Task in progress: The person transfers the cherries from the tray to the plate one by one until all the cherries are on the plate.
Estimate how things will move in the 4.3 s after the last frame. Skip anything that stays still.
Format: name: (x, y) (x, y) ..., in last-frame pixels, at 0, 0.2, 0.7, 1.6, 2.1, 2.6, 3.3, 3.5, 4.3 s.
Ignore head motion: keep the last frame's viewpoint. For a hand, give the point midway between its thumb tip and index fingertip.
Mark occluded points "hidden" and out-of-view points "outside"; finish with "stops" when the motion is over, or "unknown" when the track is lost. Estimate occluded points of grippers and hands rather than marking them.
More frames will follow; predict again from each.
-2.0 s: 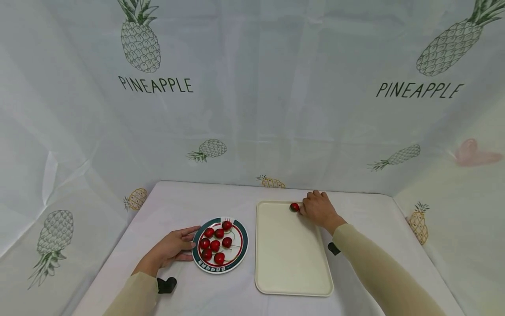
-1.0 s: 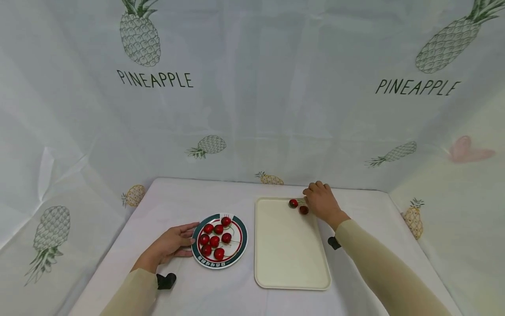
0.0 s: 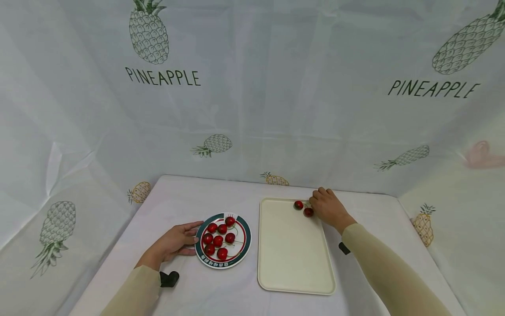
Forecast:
red cherry with stem: (298, 205) (298, 205) (298, 205) (298, 207) (293, 204) (282, 205) (255, 218) (250, 222) (233, 247)
right hand: (318, 207) (318, 208) (316, 207) (314, 203) (313, 201) (301, 202) (274, 215) (267, 220) (248, 242)

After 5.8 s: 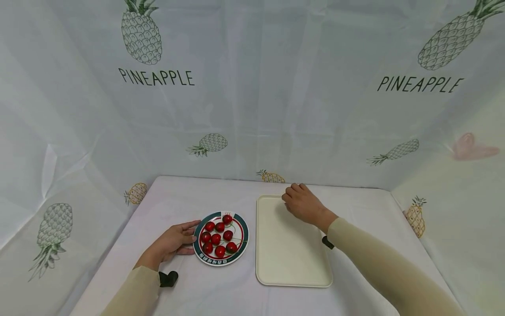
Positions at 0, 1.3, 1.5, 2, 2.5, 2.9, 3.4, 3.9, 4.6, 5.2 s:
red cherry with stem: hidden (300, 208) (298, 209) (300, 208) (302, 209) (299, 207) (299, 207) (298, 206) (284, 206) (251, 214)
right hand: (289, 204) (309, 205) (307, 207) (312, 211) (315, 213) (313, 211) (312, 212) (311, 210) (297, 210) (262, 216)

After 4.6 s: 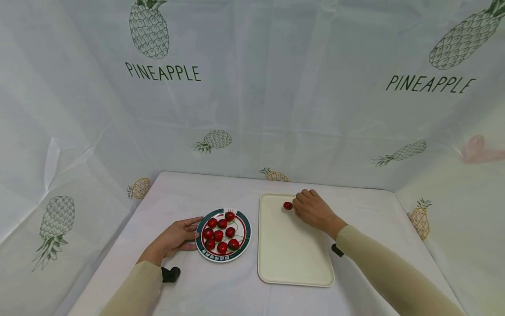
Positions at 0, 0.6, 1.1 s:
red cherry with stem: (288, 205) (255, 212) (239, 220)
right hand: (301, 209) (266, 215) (248, 223)

